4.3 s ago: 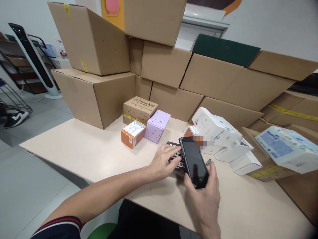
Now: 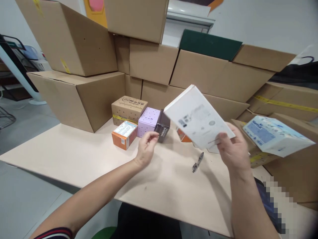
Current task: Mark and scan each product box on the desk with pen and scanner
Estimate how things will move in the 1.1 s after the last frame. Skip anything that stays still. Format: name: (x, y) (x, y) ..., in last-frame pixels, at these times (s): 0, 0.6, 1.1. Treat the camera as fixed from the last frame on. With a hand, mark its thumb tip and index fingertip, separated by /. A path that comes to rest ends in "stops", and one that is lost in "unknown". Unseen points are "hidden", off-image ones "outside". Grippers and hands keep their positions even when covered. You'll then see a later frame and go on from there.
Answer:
flat white product box: (198, 118) (175, 149) (174, 157)
left hand: (155, 138)/(158, 135) (152, 132)/(154, 137) (153, 134)/(152, 143)
right hand: (221, 132)/(218, 123) (197, 144)/(190, 148) (190, 155)/(190, 159)

